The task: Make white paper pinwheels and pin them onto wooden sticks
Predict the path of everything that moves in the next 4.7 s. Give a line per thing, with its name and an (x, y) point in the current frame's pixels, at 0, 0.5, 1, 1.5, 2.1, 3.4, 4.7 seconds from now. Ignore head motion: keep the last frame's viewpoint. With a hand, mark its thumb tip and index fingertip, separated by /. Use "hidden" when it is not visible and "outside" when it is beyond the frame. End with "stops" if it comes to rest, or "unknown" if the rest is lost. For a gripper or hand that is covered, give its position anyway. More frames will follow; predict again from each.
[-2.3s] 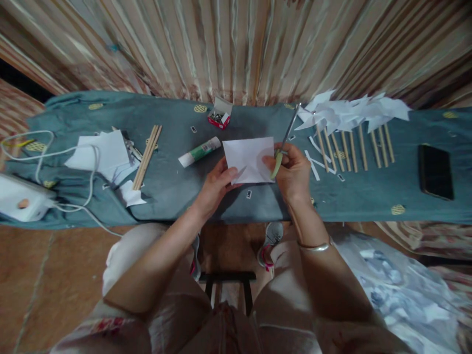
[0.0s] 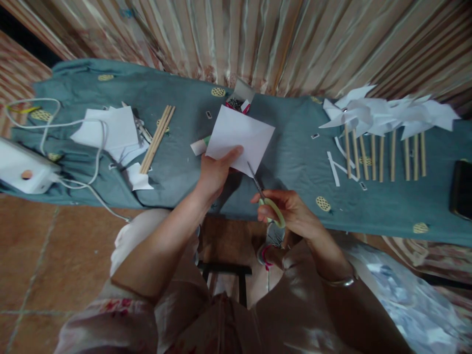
white paper square: (240, 141) (240, 141) (240, 142) (241, 144) (240, 143) (247, 149) (235, 135)
scissors with light green handles: (263, 196) (262, 195) (261, 194) (261, 192) (261, 191) (263, 189) (276, 189)
left hand: (244, 145)/(236, 144) (243, 146)/(236, 144) (243, 147)/(236, 145) (245, 148)/(238, 146) (243, 155)/(236, 149) (247, 160)/(244, 155) (237, 152)/(230, 148)
right hand: (256, 209)/(256, 206) (256, 209)/(255, 204) (254, 209)/(255, 204) (253, 209)/(254, 201) (252, 207)/(253, 200) (253, 204)/(255, 198) (266, 206)/(268, 198)

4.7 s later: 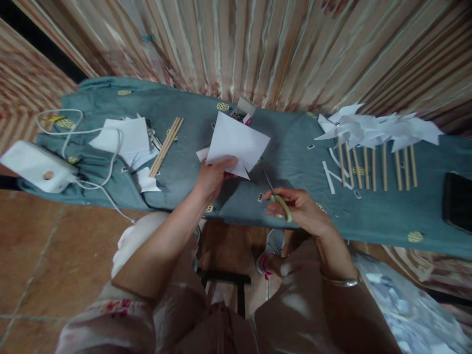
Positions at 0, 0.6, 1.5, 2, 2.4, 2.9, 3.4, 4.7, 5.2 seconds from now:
white paper square: (237, 145) (272, 168) (298, 196) (286, 169) (267, 153) (274, 137) (243, 147) (241, 133) (240, 133)
scissors with light green handles: (274, 194) (327, 148) (355, 173) (330, 157) (307, 143) (316, 133) (278, 144) (256, 184) (255, 182)
left hand: (238, 159)/(233, 156) (270, 178)/(264, 167) (289, 203)/(284, 201) (285, 176)/(276, 171) (253, 161)/(249, 162) (235, 148)/(231, 149) (241, 139)/(236, 139) (230, 129)/(234, 128) (228, 131)/(232, 129)
right hand: (264, 209)/(266, 202) (303, 156)/(304, 153) (324, 188)/(320, 171) (302, 162)/(309, 162) (281, 146)/(289, 145) (285, 134)/(295, 138) (256, 143)/(260, 146) (245, 195)/(244, 193) (242, 193)/(243, 193)

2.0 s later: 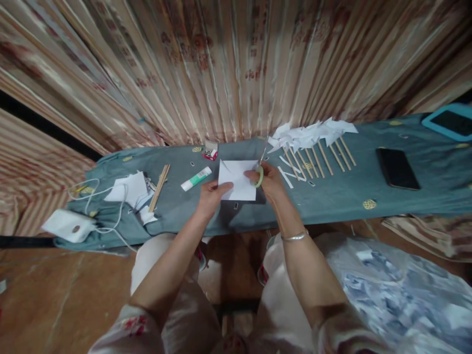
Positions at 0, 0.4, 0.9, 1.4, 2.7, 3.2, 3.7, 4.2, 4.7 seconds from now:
white paper square: (237, 180) (224, 173) (228, 162) (209, 174) (208, 165) stops
scissors with light green handles: (261, 165) (246, 161) (251, 153) (230, 166) (223, 195) stops
left hand: (236, 184)/(233, 183) (217, 181)/(216, 183) (203, 176)/(202, 177) (205, 169)/(206, 170) (200, 164)/(202, 164) (199, 166)/(200, 164) (199, 167)/(199, 162) (202, 168)/(204, 166) (201, 169)/(203, 165)
right hand: (243, 173)/(253, 171) (228, 167)/(239, 164) (232, 159)/(242, 159) (213, 169)/(222, 170) (214, 205)/(219, 205) (211, 204)/(218, 205) stops

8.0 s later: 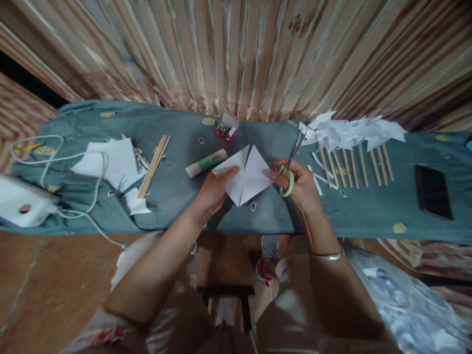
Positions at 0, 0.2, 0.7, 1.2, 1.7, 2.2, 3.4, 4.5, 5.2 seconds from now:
white paper square: (244, 175) (248, 177) (245, 159) (234, 154) (217, 145) (226, 151) (223, 151) (229, 156) (229, 157)
scissors with light green handles: (289, 163) (286, 165) (281, 164) (269, 168) (250, 198) (249, 197) (247, 195) stops
left hand: (242, 167)/(242, 166) (239, 160)/(245, 166) (255, 170)/(252, 170) (224, 160)/(231, 155) (208, 150)/(221, 146) (215, 154)/(230, 150) (215, 155)/(227, 152) (220, 160)/(233, 159) (221, 160)/(233, 158)
right hand: (266, 176)/(275, 167) (263, 177)/(270, 169) (260, 165)/(269, 165) (246, 169)/(254, 169) (241, 206)/(242, 208) (239, 206)/(242, 209) (236, 209)/(242, 208) (234, 207)/(242, 206) (234, 206)/(242, 205)

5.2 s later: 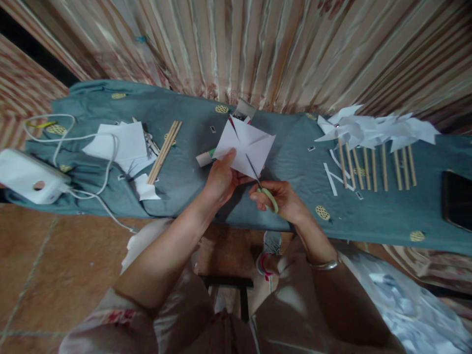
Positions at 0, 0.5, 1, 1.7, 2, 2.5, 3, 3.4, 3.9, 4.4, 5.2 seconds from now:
white paper square: (245, 147) (244, 146) (238, 151) (254, 177) (249, 175) stops
scissors with light green handles: (260, 186) (260, 186) (280, 193) (297, 178) (302, 184) stops
left hand: (234, 150)/(247, 149) (234, 150)/(247, 148) (230, 150)/(231, 147) (237, 179)/(233, 156) (242, 191)/(251, 176) (247, 200)/(247, 179) (249, 204)/(252, 187) (248, 203)/(252, 187) (248, 203)/(253, 186) (248, 204)/(256, 188) (246, 204)/(254, 192)
right hand: (247, 198)/(252, 198) (246, 198)/(252, 198) (271, 203)/(279, 194) (294, 176)/(287, 173) (253, 189)/(247, 173) (257, 186)/(256, 174) (252, 171)/(245, 161) (248, 165)/(242, 153) (258, 178)/(259, 160) (259, 188)/(273, 162) (277, 170)/(283, 155)

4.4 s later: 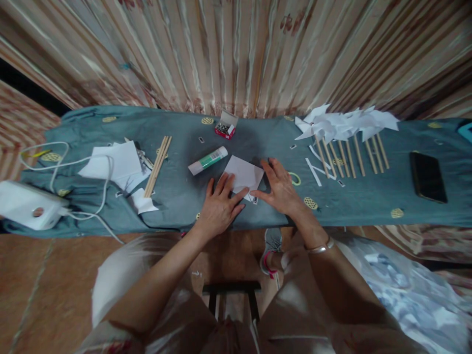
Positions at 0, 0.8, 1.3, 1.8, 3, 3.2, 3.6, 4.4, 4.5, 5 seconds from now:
green and white glue stick: (209, 159) (209, 159) (210, 160) (224, 155) (270, 158) (266, 156) (260, 157) (251, 157) stops
white glue stick cap: (194, 168) (194, 168) (195, 168) (205, 168) stops
left hand: (242, 204)/(248, 190) (240, 205)/(246, 193) (201, 173)/(198, 159) (218, 169)/(216, 164) (226, 186)/(235, 175) (247, 202)/(249, 186) stops
right hand: (251, 189)/(261, 163) (265, 171)/(268, 156) (258, 168)/(258, 154) (244, 171)/(242, 167) (254, 165)/(259, 165) (250, 166)/(259, 169) (245, 170)/(253, 171) (239, 169)/(248, 171) stops

